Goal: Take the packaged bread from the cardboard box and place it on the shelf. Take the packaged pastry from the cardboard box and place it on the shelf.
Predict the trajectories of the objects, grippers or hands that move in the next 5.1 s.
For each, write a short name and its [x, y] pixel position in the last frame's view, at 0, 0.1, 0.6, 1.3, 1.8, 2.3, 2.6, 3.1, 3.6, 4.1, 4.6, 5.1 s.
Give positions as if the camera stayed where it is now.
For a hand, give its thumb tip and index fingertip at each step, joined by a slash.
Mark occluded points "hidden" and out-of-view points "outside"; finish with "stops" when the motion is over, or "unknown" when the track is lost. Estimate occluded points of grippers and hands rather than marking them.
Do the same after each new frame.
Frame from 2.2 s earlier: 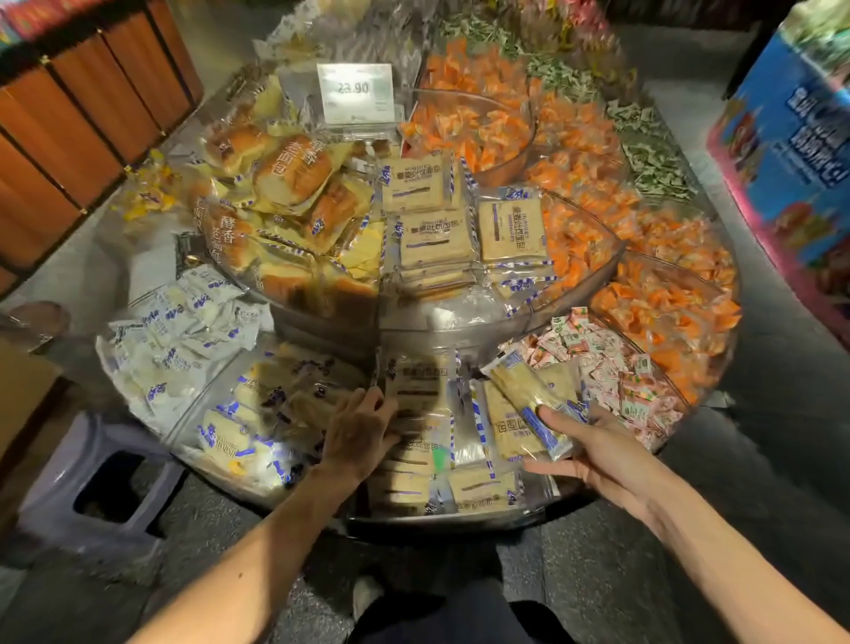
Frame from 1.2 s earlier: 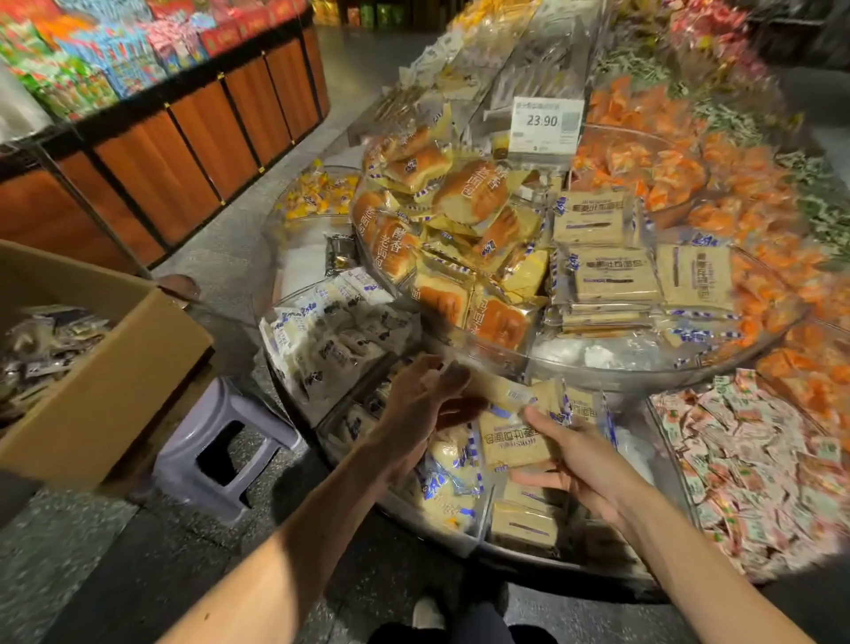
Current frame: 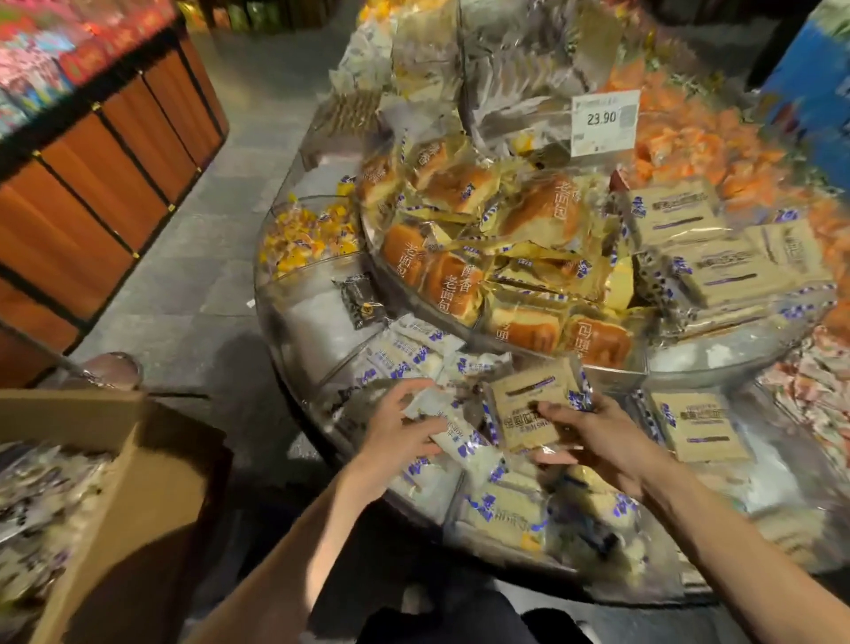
narrow white pastry packet: [452, 428] [448, 410] [468, 357] [471, 364] stops
square tan toast bread packet: [535, 402] [549, 395] [578, 397] [593, 391] [722, 467] [741, 478] [736, 514] [697, 501] hidden hidden hidden hidden
left hand: [451, 421]/[441, 383] [441, 402]/[425, 367] [460, 349]/[446, 326] [570, 329]/[559, 354] [722, 460]/[693, 429] [712, 473]/[693, 441] [714, 518]/[687, 484] [663, 521]/[646, 513] [436, 444]/[442, 442] outside [33, 554]/[35, 566] [94, 489]/[45, 544]
right hand: [537, 411]/[539, 403] [547, 403]/[548, 396] [577, 399]/[584, 392] [604, 392]/[604, 385] [763, 464]/[759, 474] [756, 477]/[788, 473] [762, 515]/[757, 492] [753, 538]/[750, 537] [534, 457]/[525, 465] [12, 589]/[26, 577] [62, 495]/[77, 489] [100, 497]/[121, 470]

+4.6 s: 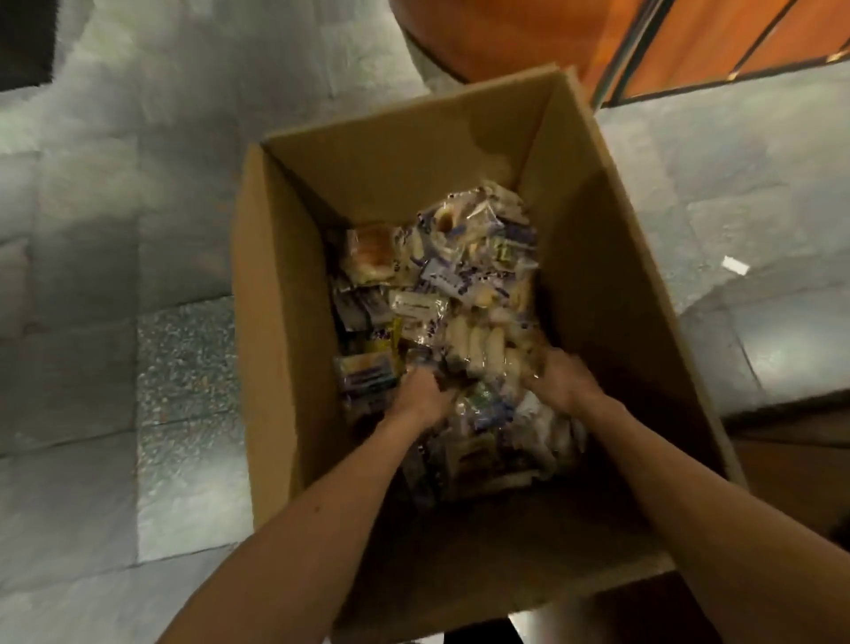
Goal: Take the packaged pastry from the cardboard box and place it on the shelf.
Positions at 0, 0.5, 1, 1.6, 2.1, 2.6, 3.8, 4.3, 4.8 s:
pale yellow Horsh pastry packet: hidden [526, 334] [521, 342] [503, 350] [487, 321] [559, 395] hidden hidden outside
pale yellow Horsh pastry packet: hidden hidden [481, 356] [472, 358] [458, 339] [477, 327] hidden hidden hidden
left hand: [459, 386]/[447, 386] [515, 348]/[449, 324] [490, 381]/[473, 348] [459, 352]/[451, 333] [477, 361]/[463, 338] [488, 370]/[495, 294] unknown
right hand: [524, 377]/[529, 376] [506, 354]/[533, 343] [505, 369]/[519, 342] [495, 370]/[503, 342] [489, 324]/[489, 318] [528, 421]/[571, 384] unknown

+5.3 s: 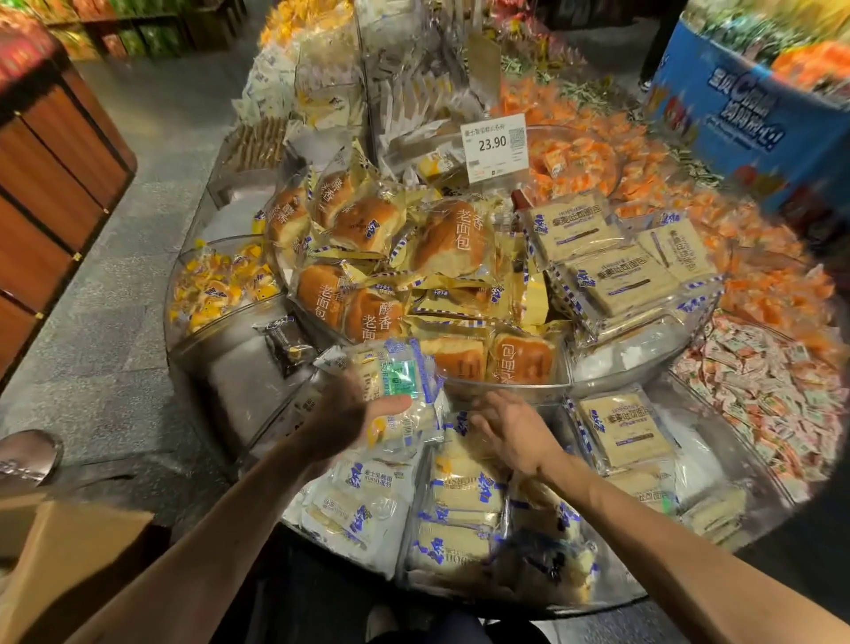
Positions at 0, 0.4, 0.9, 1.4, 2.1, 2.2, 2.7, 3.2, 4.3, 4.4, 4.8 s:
pale yellow Horsh pastry packet: [465, 438] [472, 461] [472, 461] hidden hidden hidden hidden hidden hidden hidden hidden
pale yellow Horsh pastry packet: [396, 388] [464, 356] [496, 372] [566, 412] [562, 432] stops
pale yellow Horsh pastry packet: hidden [499, 383] [558, 403] [668, 428] [642, 433] [630, 429] [524, 420] [468, 430] hidden hidden [475, 421]
pale yellow Horsh pastry packet: hidden hidden [588, 393] [724, 421] [695, 420] [681, 414] [599, 403] [579, 414] [553, 459] [555, 448] [547, 477]
left hand: [421, 401]/[399, 379] [482, 351]/[432, 337] [509, 358]/[483, 359] [534, 421]/[558, 402] [561, 442]/[541, 451] [561, 392]/[557, 415] [533, 403]/[520, 396] [473, 464]/[478, 452] [533, 435]/[529, 420] [535, 437]/[525, 422] [535, 478]/[520, 436]
right hand: [475, 417]/[475, 407] [499, 359]/[468, 365] [571, 392]/[546, 389] [706, 415]/[679, 416] [676, 423]/[657, 423] [661, 418]/[641, 418] [573, 416]/[574, 418] [566, 435]/[570, 418] [595, 446]/[594, 422] [621, 438]/[593, 451] [573, 476]/[586, 449]

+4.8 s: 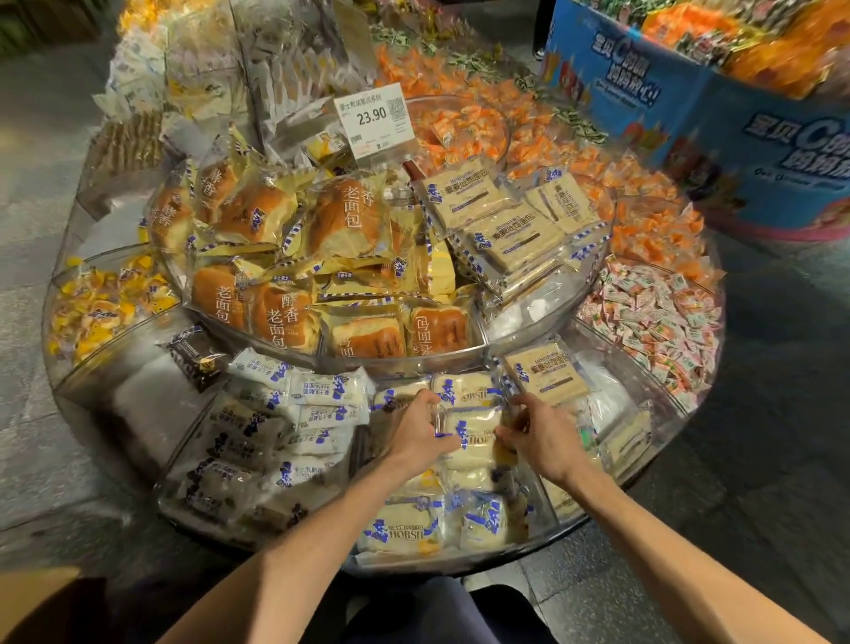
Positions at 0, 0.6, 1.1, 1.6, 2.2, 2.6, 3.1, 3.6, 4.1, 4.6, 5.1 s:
pale yellow Horsh pastry packet: [474, 436] [458, 444] stops
square tan toast bread packet: hidden hidden hidden outside outside outside outside outside outside outside [230, 469]
pale yellow Horsh pastry packet: hidden hidden hidden outside outside outside outside outside outside outside [72, 433]
bunch of pale yellow pastry packets: hidden hidden hidden outside outside outside outside outside outside outside [464, 501]
pale yellow Horsh pastry packet: hidden hidden hidden hidden hidden hidden hidden hidden outside outside [386, 435]
left hand: [461, 439]/[443, 402] [390, 412]/[390, 419] outside outside outside outside outside outside outside outside [158, 502]/[155, 407]
right hand: [497, 429]/[507, 402] [450, 414]/[453, 395] outside outside outside outside outside outside outside outside [414, 554]/[409, 460]

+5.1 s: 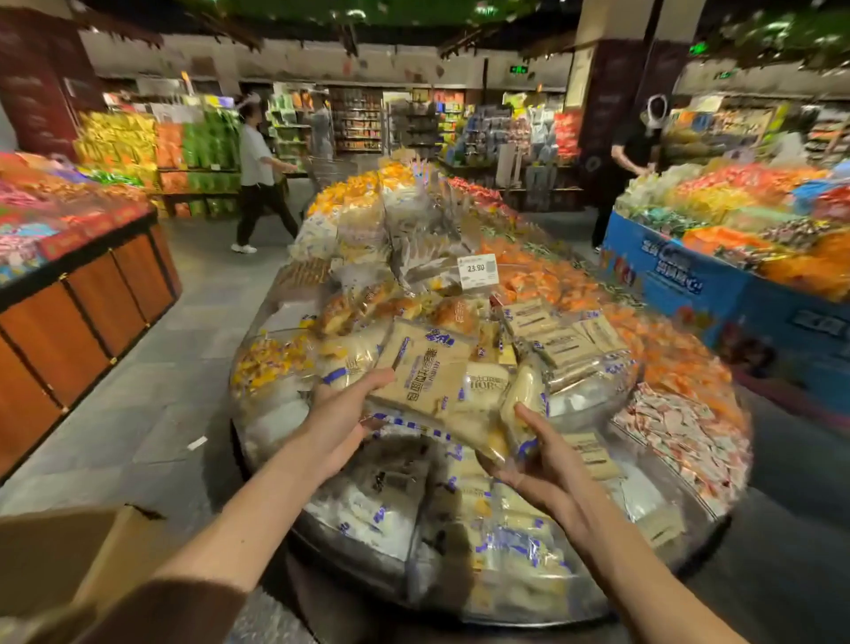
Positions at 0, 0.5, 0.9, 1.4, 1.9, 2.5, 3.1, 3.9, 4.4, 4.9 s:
square tan toast bread packet: [422, 374] [528, 403] [560, 425] [589, 439] [619, 437] [599, 509] [617, 557] [598, 483] [635, 448] [615, 440]
pale yellow Horsh pastry packet: [351, 360] [463, 381] [502, 402] [538, 431] [538, 426] [483, 449] stops
bunch of pale yellow pastry packets: [521, 409] [582, 431] [605, 427] [628, 426] [642, 424] [620, 456] [612, 485] [643, 469] [673, 439] [650, 428]
narrow white pastry packet: hidden hidden hidden hidden [550, 428] [543, 452] [543, 452] [543, 452] [550, 451] [482, 440]
pale yellow Horsh pastry packet: [478, 402] hidden hidden hidden hidden [562, 465] stops
left hand: [402, 371]/[369, 368] [508, 393]/[458, 389] [542, 419]/[514, 415] [586, 443]/[546, 445] [547, 423]/[541, 418] [480, 443]/[469, 446] [615, 557]/[578, 510] [593, 468]/[584, 453] [560, 452]/[549, 438] [486, 428]/[491, 422]
right hand: [498, 414]/[489, 415] [568, 428]/[544, 425] [596, 416]/[573, 430] [618, 426]/[584, 440] [649, 428]/[607, 432] [608, 467]/[597, 480] [608, 481]/[598, 484] [641, 463]/[615, 474] [683, 430]/[644, 439] [661, 418]/[627, 432]

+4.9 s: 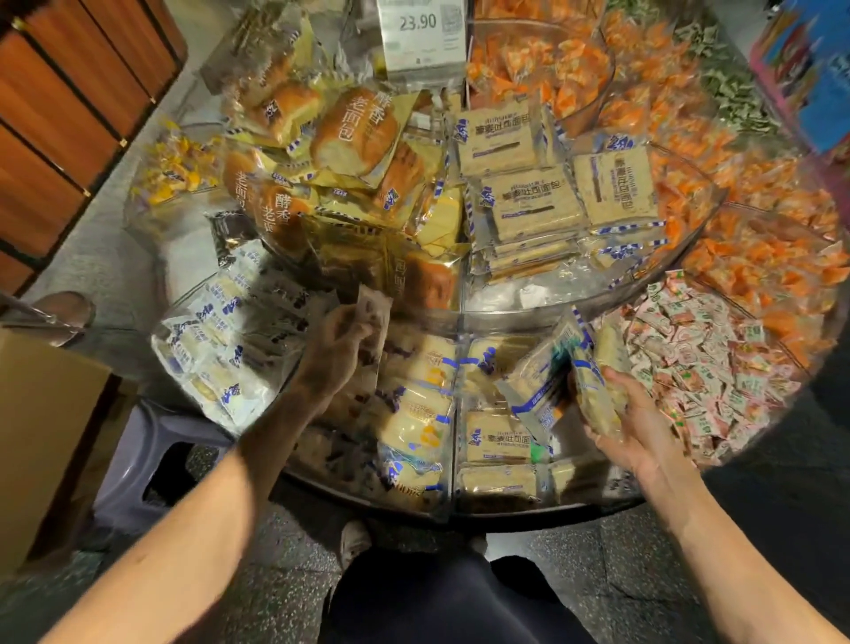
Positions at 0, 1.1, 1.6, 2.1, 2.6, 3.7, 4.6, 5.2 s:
square tan toast bread packet: [542, 378] [392, 344] [533, 401] [587, 414] [493, 356] [551, 397] [646, 423] [580, 392]
pale yellow Horsh pastry packet: [418, 361] [418, 361] [415, 352] [376, 338] stops
bunch of pale yellow pastry packets: [602, 378] [432, 357] [596, 427] [654, 436] [557, 365] [616, 425] [720, 452] [653, 413]
narrow white pastry packet: [368, 332] [302, 300] stops
pale yellow Horsh pastry packet: [489, 359] [489, 359] [489, 359] [486, 367] [399, 323] [430, 358] stops
left hand: [367, 321]/[375, 314] [267, 319]/[282, 307] [389, 340]/[410, 316] [477, 392]/[479, 332] [405, 287]/[372, 262] [352, 376]/[335, 359] [550, 380]/[545, 348] [572, 409]/[584, 454]
right hand: [616, 377]/[578, 363] [424, 334]/[430, 344] [581, 418]/[601, 403] [656, 434]/[640, 413] [551, 353]/[550, 350] [621, 421]/[614, 396] [727, 431]/[698, 421] [658, 429]/[615, 384]

